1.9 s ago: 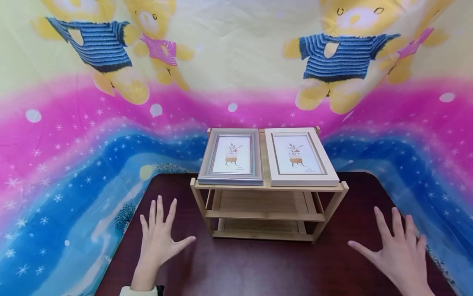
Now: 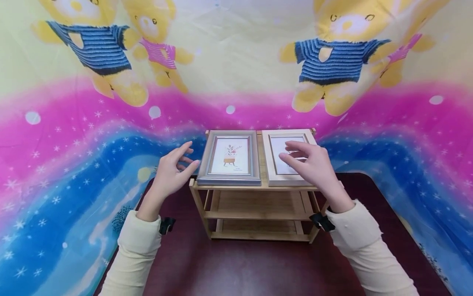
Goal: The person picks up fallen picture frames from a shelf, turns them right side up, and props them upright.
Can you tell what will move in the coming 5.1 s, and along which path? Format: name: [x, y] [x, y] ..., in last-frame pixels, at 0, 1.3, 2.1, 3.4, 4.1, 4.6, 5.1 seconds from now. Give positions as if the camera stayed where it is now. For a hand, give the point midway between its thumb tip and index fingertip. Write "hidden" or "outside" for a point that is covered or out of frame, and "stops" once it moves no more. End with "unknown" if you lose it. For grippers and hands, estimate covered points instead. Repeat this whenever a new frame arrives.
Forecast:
silver-gray picture frame: [231, 155] [230, 155] [229, 154] [228, 148] [229, 145] [231, 140] [230, 134]
left hand: [197, 153] [208, 151] [208, 153] [204, 148] [203, 147] [204, 142] [202, 139]
right hand: [285, 149] [255, 169] [254, 170] [259, 149] [261, 139] [262, 135] [263, 130]

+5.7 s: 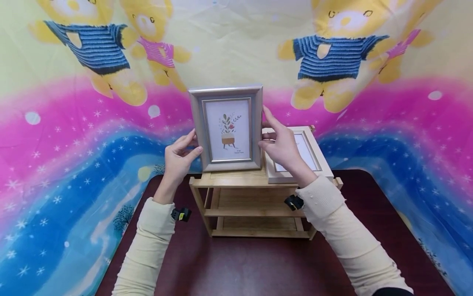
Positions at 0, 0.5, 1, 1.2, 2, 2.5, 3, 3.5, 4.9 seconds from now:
left hand: [200, 138] [197, 135] [199, 126] [197, 128] [201, 133] [203, 134] [205, 135] [208, 136] [219, 135]
right hand: [263, 123] [262, 102] [262, 98] [261, 98] [258, 93] [256, 86] [240, 95] [233, 97] [231, 101]

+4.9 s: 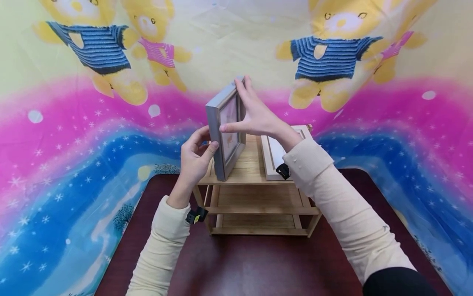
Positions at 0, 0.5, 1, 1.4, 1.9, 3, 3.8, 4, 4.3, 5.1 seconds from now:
left hand: [218, 133] [224, 138] [216, 138] [217, 139] [220, 142] [216, 149] [211, 153] stops
right hand: [230, 100] [227, 102] [228, 104] [230, 105] [228, 106] [220, 105] unknown

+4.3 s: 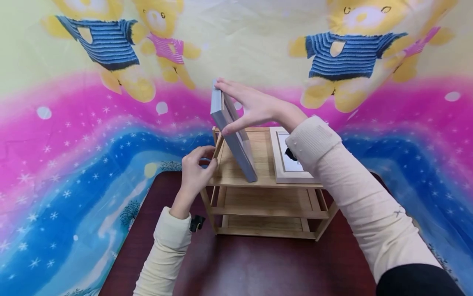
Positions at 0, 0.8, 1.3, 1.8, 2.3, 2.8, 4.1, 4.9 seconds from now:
left hand: [218, 153] [218, 154] [220, 153] [219, 154] [219, 153] [216, 152] [234, 156] [234, 156]

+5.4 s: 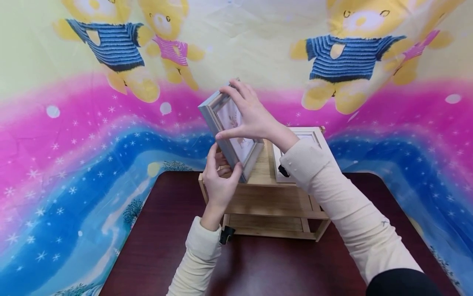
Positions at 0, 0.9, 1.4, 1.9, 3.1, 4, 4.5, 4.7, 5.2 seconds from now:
left hand: [231, 152] [230, 152] [226, 151] [218, 148] [209, 143] [205, 143] stops
right hand: [221, 113] [236, 90] [242, 92] [247, 92] [258, 91] [266, 97] [269, 110] stops

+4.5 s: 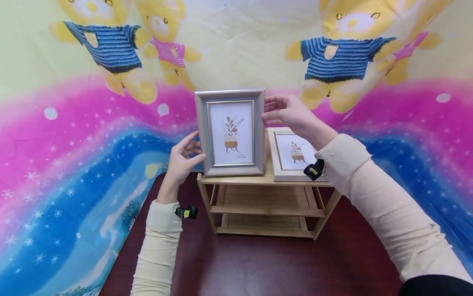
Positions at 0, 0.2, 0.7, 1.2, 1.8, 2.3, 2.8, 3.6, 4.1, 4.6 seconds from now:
left hand: [204, 143] [204, 143] [202, 145] [200, 145] [219, 165] [260, 175] [290, 170] [291, 164] [295, 163] [294, 161]
right hand: [265, 110] [265, 110] [264, 112] [268, 116] [314, 144] [336, 159] [337, 147] [324, 142] [328, 145] [329, 143]

